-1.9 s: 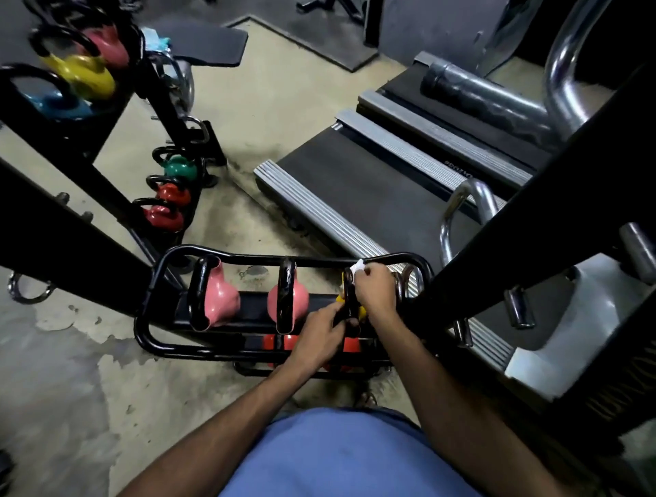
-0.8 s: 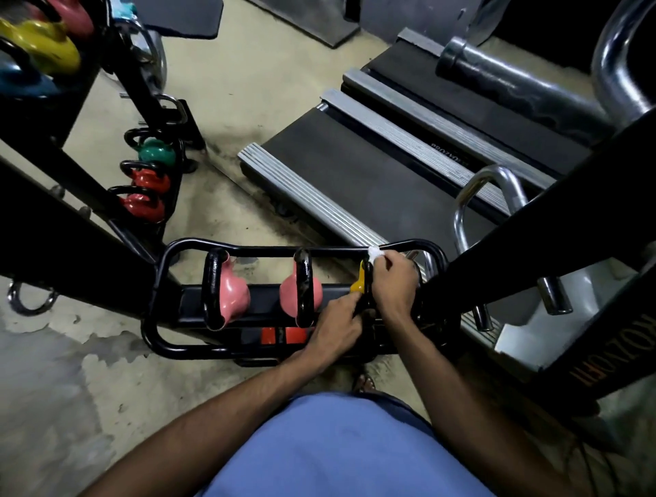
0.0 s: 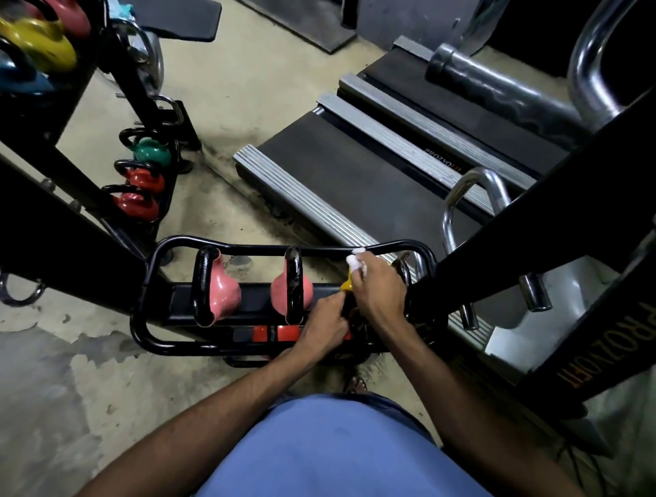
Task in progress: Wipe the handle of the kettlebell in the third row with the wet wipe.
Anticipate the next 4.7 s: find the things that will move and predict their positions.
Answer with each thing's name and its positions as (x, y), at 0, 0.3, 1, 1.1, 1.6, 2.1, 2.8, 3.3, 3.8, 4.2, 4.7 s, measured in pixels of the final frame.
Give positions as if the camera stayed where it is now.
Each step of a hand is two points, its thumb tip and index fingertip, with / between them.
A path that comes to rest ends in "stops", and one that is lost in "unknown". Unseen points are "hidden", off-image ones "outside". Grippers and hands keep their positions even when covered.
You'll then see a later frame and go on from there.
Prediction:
white wet wipe: (355, 261) (344, 283) (353, 270) (350, 274) (363, 294) (364, 276) (354, 289) (360, 291) (341, 303) (372, 298) (359, 306)
left hand: (349, 311)/(352, 308) (359, 310)/(358, 308) (362, 306)/(356, 301) (360, 307)/(358, 300) (359, 317)/(359, 306) (359, 326)/(356, 313) (359, 325)/(356, 312) (360, 324)/(356, 314) (353, 321)/(348, 313) (359, 325)/(357, 312) (356, 275)/(370, 259)
right hand: (355, 264)/(356, 267) (348, 278)/(349, 276) (365, 266)/(344, 266) (365, 269)/(350, 271) (371, 295)/(364, 283) (368, 273)/(362, 280) (358, 294)/(362, 285) (367, 294)/(360, 299) (353, 308)/(353, 299) (375, 304)/(372, 308) (364, 313)/(365, 306)

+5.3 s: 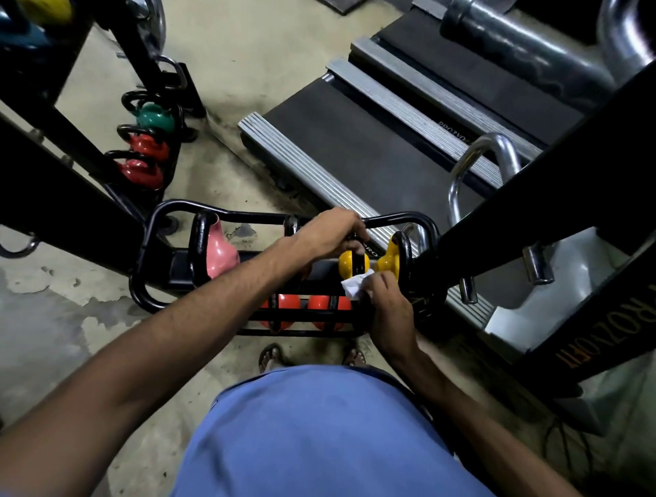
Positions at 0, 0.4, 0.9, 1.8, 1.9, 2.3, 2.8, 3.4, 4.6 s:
white wet wipe: (356, 284) (357, 276) (354, 288) (352, 290) (357, 287) (371, 270) (366, 266) hidden (369, 233)
left hand: (362, 251)/(365, 238) (366, 259)/(369, 241) (362, 264)/(370, 236) (359, 256)/(361, 229) (358, 254)/(359, 228) (357, 261)/(363, 234) (360, 264)/(367, 236) (360, 260)/(369, 235) (356, 261)/(366, 224)
right hand: (365, 297)/(367, 292) (366, 283)/(347, 280) (361, 292)/(357, 283) (359, 291)/(362, 294) (361, 289)/(363, 292) (367, 265)/(365, 276) (366, 277)/(364, 278) (347, 290)/(339, 280) (368, 238)/(368, 239)

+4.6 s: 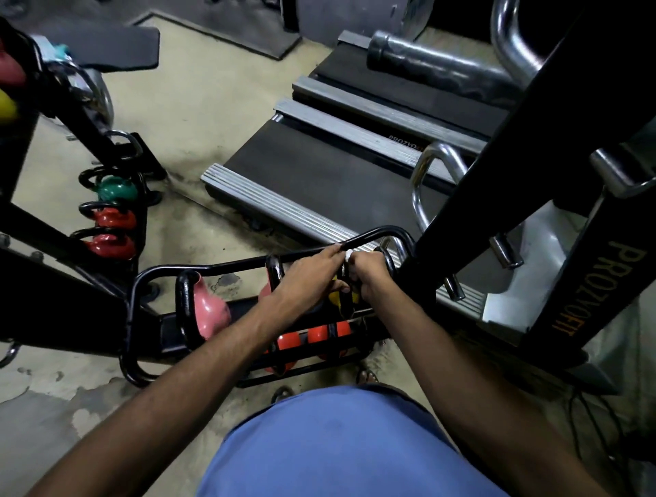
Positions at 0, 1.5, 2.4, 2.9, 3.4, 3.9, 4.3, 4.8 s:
white wet wipe: (350, 256) hidden hidden hidden (361, 241) (388, 254) (364, 252) (375, 245)
left hand: (343, 285)/(344, 248) (391, 319)/(402, 275) (390, 301)/(388, 282) (395, 309)/(402, 276) (401, 306)/(404, 278) (391, 303)/(393, 289) (390, 301)/(391, 280) (389, 299)/(389, 284)
right hand: (349, 261)/(350, 262) (380, 243)/(375, 244) (382, 240)/(381, 244) (375, 242)/(378, 244) (374, 250)/(375, 252) (389, 255)/(384, 252) (375, 249)/(372, 255) (388, 243)/(391, 238)

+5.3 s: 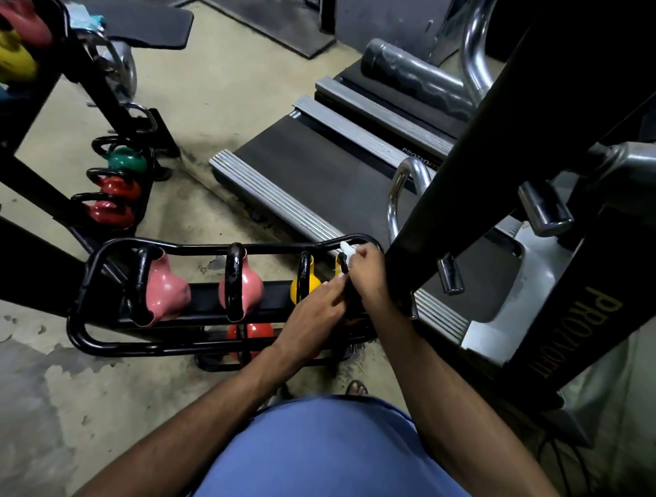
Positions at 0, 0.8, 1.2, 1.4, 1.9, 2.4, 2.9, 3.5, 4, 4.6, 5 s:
white wet wipe: (347, 250) (338, 271) (345, 254) (336, 275) (336, 272) (340, 269) (348, 272) (344, 280) (346, 280) (357, 288) (347, 280)
left hand: (348, 314)/(354, 287) (342, 328)/(356, 291) (351, 322)/(348, 294) (349, 327)/(352, 302) (342, 327)/(361, 286) (342, 335)/(357, 307) (331, 251)/(344, 236) (343, 257)/(348, 254) (348, 260)/(349, 257) (350, 265)/(349, 253) (342, 259)/(347, 255)
right hand: (352, 260)/(349, 261) (353, 268)/(342, 270) (351, 257)/(347, 264) (341, 268)/(341, 268) (352, 266)/(339, 271) (337, 271)/(343, 278) (337, 266)/(347, 273) (343, 293)/(344, 284) (349, 268)/(340, 271) (362, 288)/(357, 287) (350, 286)/(348, 278)

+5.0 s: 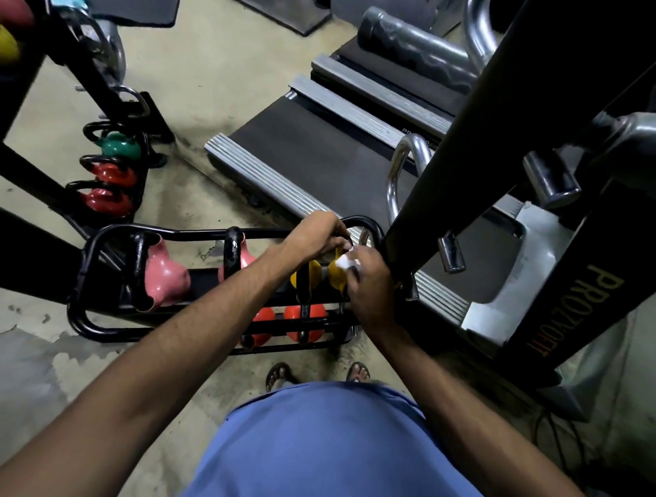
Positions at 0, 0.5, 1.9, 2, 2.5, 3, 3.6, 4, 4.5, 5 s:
white wet wipe: (346, 262) (348, 286) hidden hidden (341, 301) (349, 297) (335, 280) (358, 279) (364, 266) (361, 255)
left hand: (342, 242)/(347, 237) (349, 246)/(347, 235) (355, 264)/(338, 249) (356, 272)/(335, 251) (364, 275)/(340, 249) (357, 278)/(338, 243) (350, 278)/(336, 245) (350, 279)/(333, 244) (353, 282)/(344, 245) (356, 279)/(343, 245)
right hand: (350, 268)/(347, 261) (351, 294)/(346, 283) (334, 302)/(340, 304) (341, 308)/(342, 305) (350, 305)/(350, 305) (355, 297)/(360, 305) (356, 267)/(350, 267) (361, 277)/(358, 285) (362, 266)/(353, 279) (359, 259)/(348, 268)

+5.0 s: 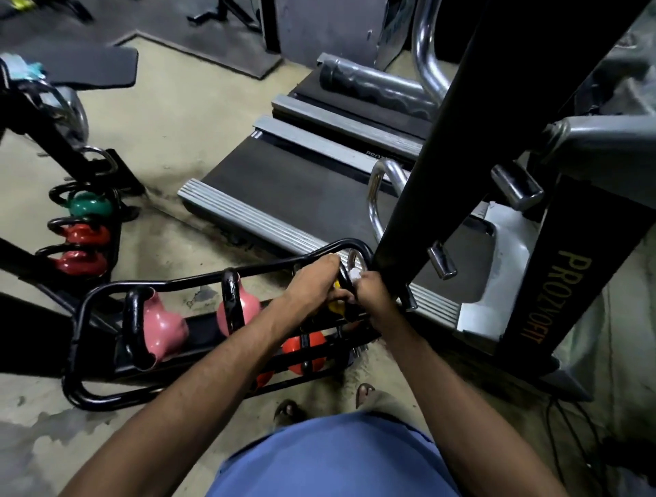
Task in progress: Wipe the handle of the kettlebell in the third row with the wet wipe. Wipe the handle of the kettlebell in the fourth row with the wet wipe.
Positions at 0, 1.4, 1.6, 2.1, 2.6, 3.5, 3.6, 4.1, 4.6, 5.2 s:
white wet wipe: (355, 275) (322, 259) (331, 271) (360, 297) (320, 377) (256, 459) (257, 435) (249, 335) (233, 345) (246, 346)
left hand: (355, 299)/(336, 268) (344, 331)/(341, 296) (348, 326)/(345, 300) (351, 335)/(349, 293) (317, 366)/(318, 355) (237, 456)/(247, 458) (237, 434)/(245, 434) (252, 386)/(244, 354) (246, 383)/(244, 353) (253, 384)/(244, 353)
right hand: (353, 279)/(345, 289) (323, 256)/(333, 261) (329, 271)/(345, 277) (361, 295)/(360, 301) (327, 368)/(321, 365) (259, 452)/(259, 454) (259, 428)/(261, 427) (251, 335)/(250, 334) (231, 340)/(234, 339) (247, 340)/(242, 353)

